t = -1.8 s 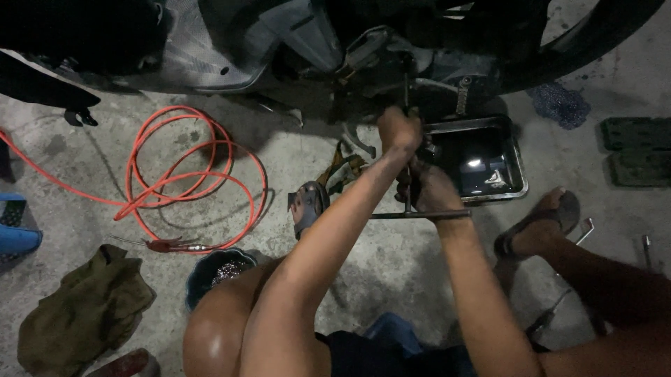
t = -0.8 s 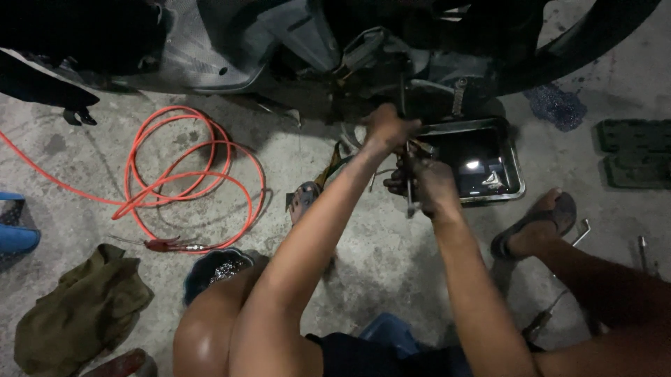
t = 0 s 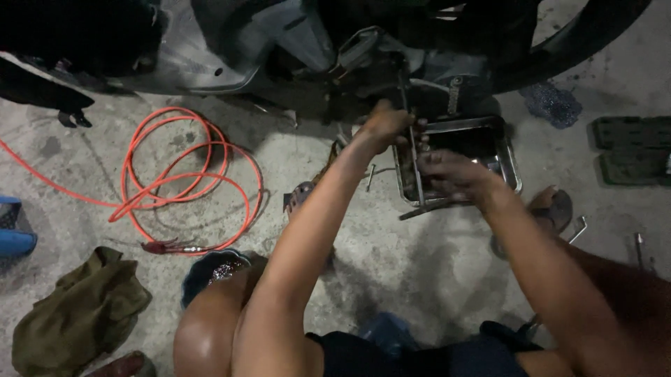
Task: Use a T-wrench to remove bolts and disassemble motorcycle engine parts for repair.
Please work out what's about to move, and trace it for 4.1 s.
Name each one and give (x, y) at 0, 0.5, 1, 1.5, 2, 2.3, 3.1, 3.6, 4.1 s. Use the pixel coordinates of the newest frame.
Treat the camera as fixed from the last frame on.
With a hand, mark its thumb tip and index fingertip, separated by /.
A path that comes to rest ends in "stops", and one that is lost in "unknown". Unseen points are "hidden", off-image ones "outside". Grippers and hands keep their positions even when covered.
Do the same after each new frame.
metal T-handle wrench: (414, 159) (405, 161) (406, 162) (404, 162) (402, 162) (401, 163) (406, 164) (408, 163) (403, 162)
left hand: (416, 118)/(398, 109) (410, 130)/(399, 127) (416, 134)/(405, 130) (409, 127)/(396, 119) (415, 129)/(402, 121) (413, 125)/(399, 118) (408, 122)/(401, 118) (414, 126)/(405, 120) (417, 117)/(402, 112)
right hand: (412, 166)/(406, 171) (403, 175)/(398, 178) (407, 177)/(403, 174) (403, 181)/(402, 179) (394, 172)/(394, 187) (399, 186)/(396, 184) (405, 177)/(397, 172) (396, 170)/(402, 180) (398, 172)/(397, 170)

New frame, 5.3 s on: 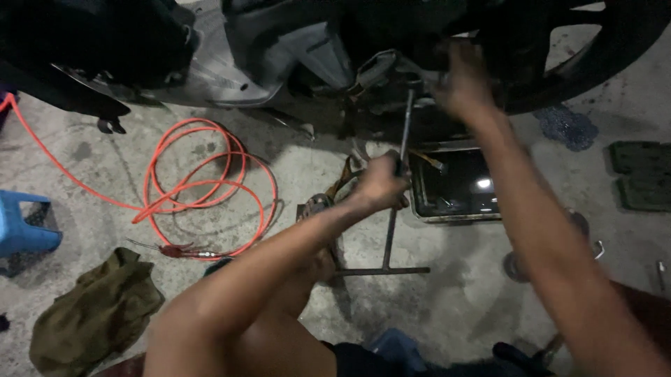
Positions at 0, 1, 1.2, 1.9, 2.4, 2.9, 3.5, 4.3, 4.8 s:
metal T-handle wrench: (398, 193) (402, 188) (400, 186) (394, 185) (395, 187) (395, 189) (396, 195) (397, 188) (416, 188)
left hand: (408, 174)/(407, 168) (414, 162)/(414, 163) (409, 163)/(407, 159) (402, 166)/(399, 160) (405, 170)/(402, 164) (406, 171)/(399, 166) (408, 173)/(400, 173) (412, 169)/(401, 164) (431, 151)/(430, 151)
right hand: (434, 89)/(441, 54) (419, 80)/(431, 50) (420, 78)/(427, 74) (415, 80)/(434, 68) (405, 86)/(430, 75) (425, 102)/(430, 99) (474, 191)/(477, 192) (498, 187)/(497, 193) (416, 208)/(409, 213)

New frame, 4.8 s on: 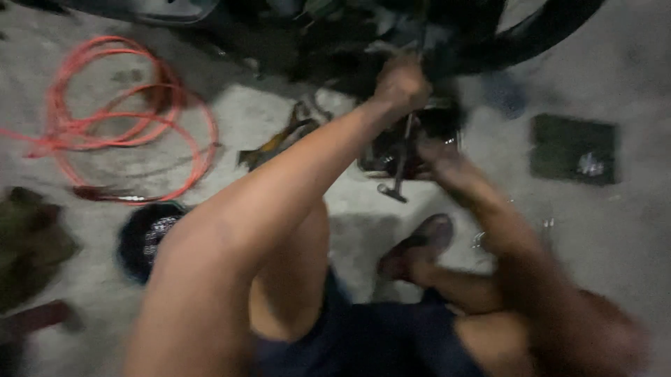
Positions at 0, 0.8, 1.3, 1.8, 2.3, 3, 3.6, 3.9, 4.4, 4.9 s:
metal T-handle wrench: (409, 124) (427, 133) (431, 118) (431, 126) (429, 120) stops
left hand: (425, 87)/(423, 86) (440, 101)/(434, 97) (445, 89)/(436, 88) (441, 103)/(432, 108) (440, 100)/(431, 99) (447, 117)/(428, 118) (437, 113)/(426, 114) (442, 118)/(426, 117) (441, 111)/(428, 113) (439, 116)/(428, 109)
right hand: (415, 139)/(403, 147) (426, 136)/(424, 148) (430, 129)/(426, 138) (428, 141)/(424, 141) (427, 134)/(428, 129) (427, 141)/(424, 137) (430, 140)/(426, 133) (426, 144)/(431, 139) (430, 142)/(442, 141) (420, 142)/(431, 146)

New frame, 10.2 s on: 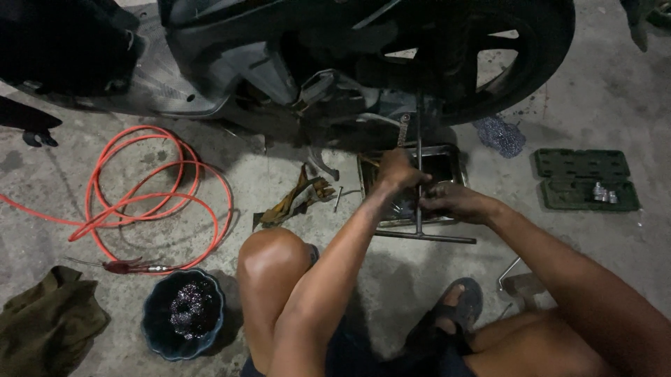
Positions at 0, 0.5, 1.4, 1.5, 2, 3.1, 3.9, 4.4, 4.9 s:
right hand: (415, 198)/(414, 203) (411, 206)/(427, 206) (410, 204)/(415, 206) (410, 206)/(415, 205) (414, 203)/(414, 206) (409, 203)/(421, 207) (405, 207)/(417, 205) (401, 210)/(423, 214) (416, 209)/(410, 202)

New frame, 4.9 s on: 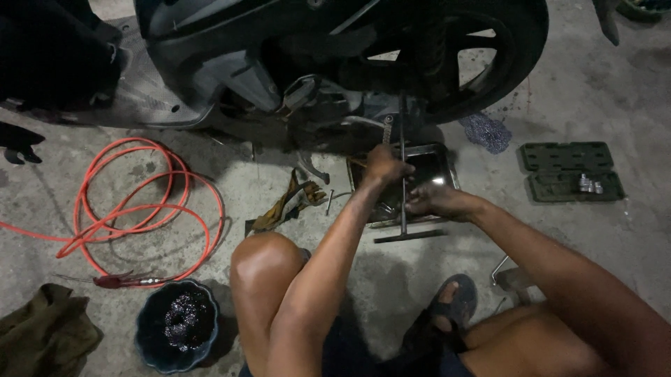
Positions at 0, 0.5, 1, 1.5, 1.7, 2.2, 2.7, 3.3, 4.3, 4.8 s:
right hand: (405, 208)/(400, 202) (399, 202)/(399, 207) (416, 188)/(415, 192) (422, 104)/(432, 93) (407, 93)/(416, 92) (410, 82)/(416, 85) (416, 86)/(417, 92) (421, 87)/(424, 92) (418, 100)/(425, 96) (419, 97)/(420, 100)

